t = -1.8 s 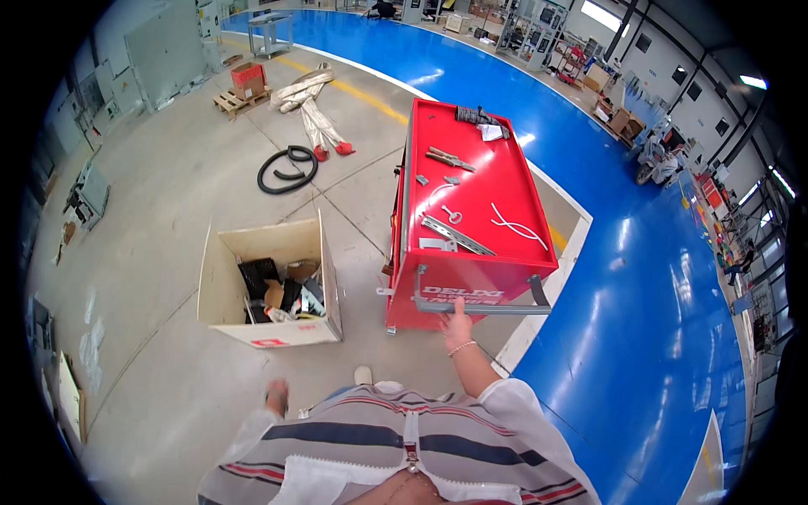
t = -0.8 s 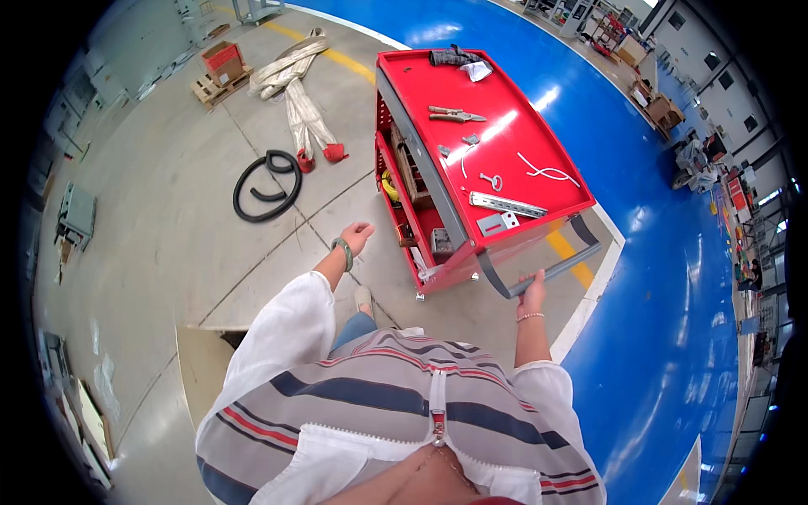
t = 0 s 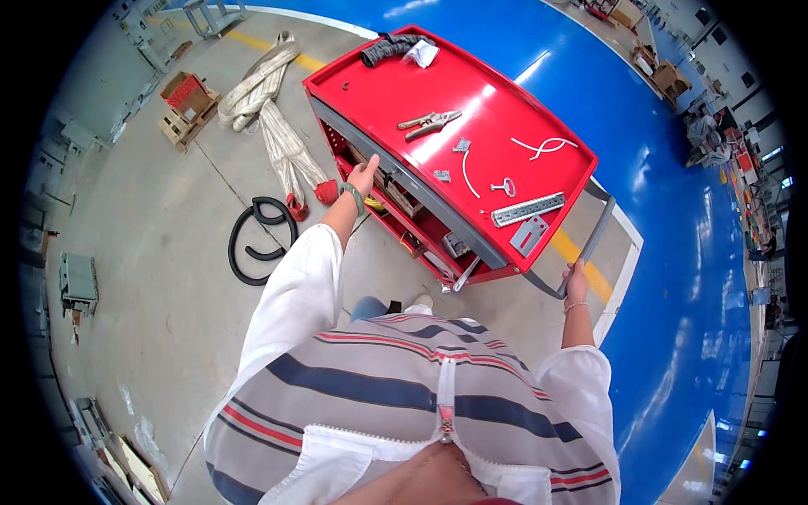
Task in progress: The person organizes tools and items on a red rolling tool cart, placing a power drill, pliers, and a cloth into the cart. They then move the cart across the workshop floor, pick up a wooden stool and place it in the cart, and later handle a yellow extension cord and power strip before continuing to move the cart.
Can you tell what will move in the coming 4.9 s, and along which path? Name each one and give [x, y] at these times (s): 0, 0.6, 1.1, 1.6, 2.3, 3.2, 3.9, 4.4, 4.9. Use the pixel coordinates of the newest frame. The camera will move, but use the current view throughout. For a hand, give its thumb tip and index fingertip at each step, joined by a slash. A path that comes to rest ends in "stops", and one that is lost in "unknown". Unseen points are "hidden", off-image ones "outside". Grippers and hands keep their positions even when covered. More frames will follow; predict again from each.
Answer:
gray tool cart drawer: [401, 181] [391, 186] [370, 199] [376, 200] [376, 200] [376, 200] [376, 200] [375, 193] [373, 180]
left hand: [378, 155]/[370, 165] [368, 144]/[380, 158] [319, 184]/[288, 174] [372, 166]/[344, 138] [362, 168]/[343, 137] [362, 174]/[342, 138] [362, 173]/[343, 138] [360, 171]/[344, 139] [322, 165]/[316, 147]
right hand: [582, 259]/[568, 265] [591, 256]/[579, 264] [588, 253]/[578, 260] [585, 249]/[575, 256] [585, 247]/[576, 254] [442, 246]/[482, 216] [429, 271]/[466, 210] [430, 275]/[464, 212] [444, 257]/[473, 205]

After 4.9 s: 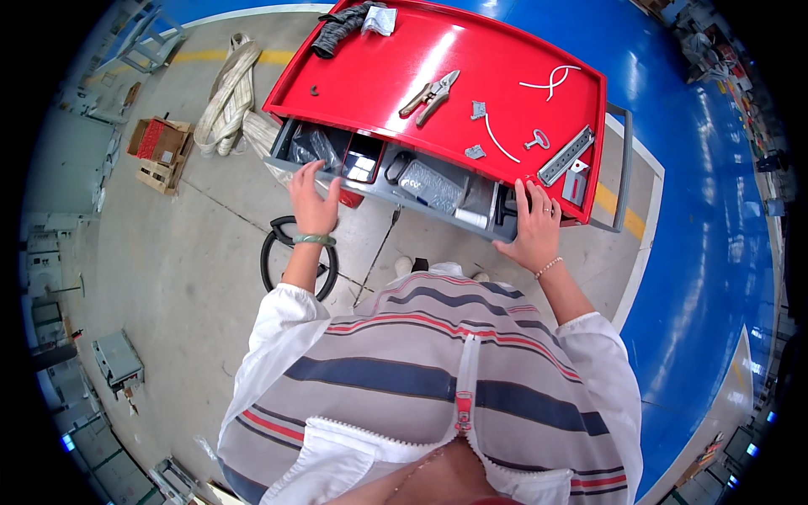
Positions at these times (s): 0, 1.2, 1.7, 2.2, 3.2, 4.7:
gray tool cart drawer: [401, 179] [490, 178] hidden hidden hidden hidden
left hand: [338, 180]/[324, 162] [586, 286]/[590, 277] [652, 269]/[651, 265] [687, 233]/[684, 235] [729, 190]/[727, 191] [743, 134]/[741, 135]
right hand: [501, 241]/[521, 183] [559, 370]/[550, 370] [600, 347]/[592, 349] [690, 266]/[686, 263] [734, 199]/[731, 197] [747, 138]/[745, 137]

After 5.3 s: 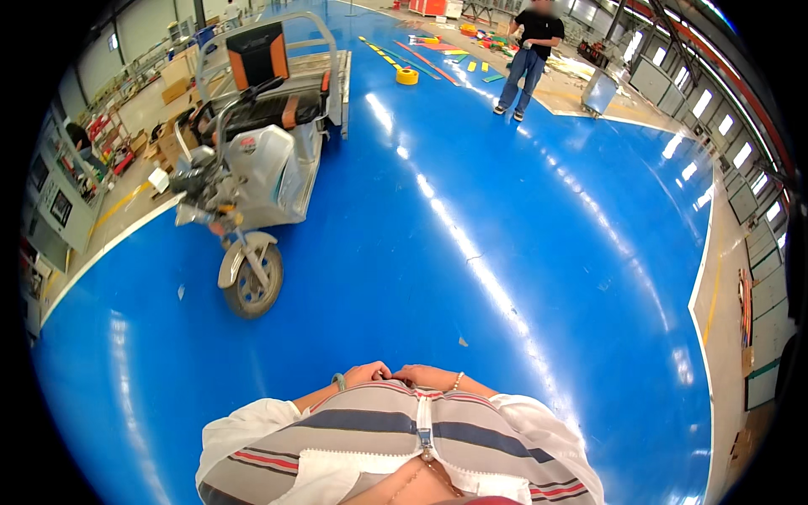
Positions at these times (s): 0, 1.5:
left hand: [387, 387]/[387, 378] [396, 84]/[394, 86]
right hand: [400, 393]/[389, 383] [406, 78]/[402, 74]

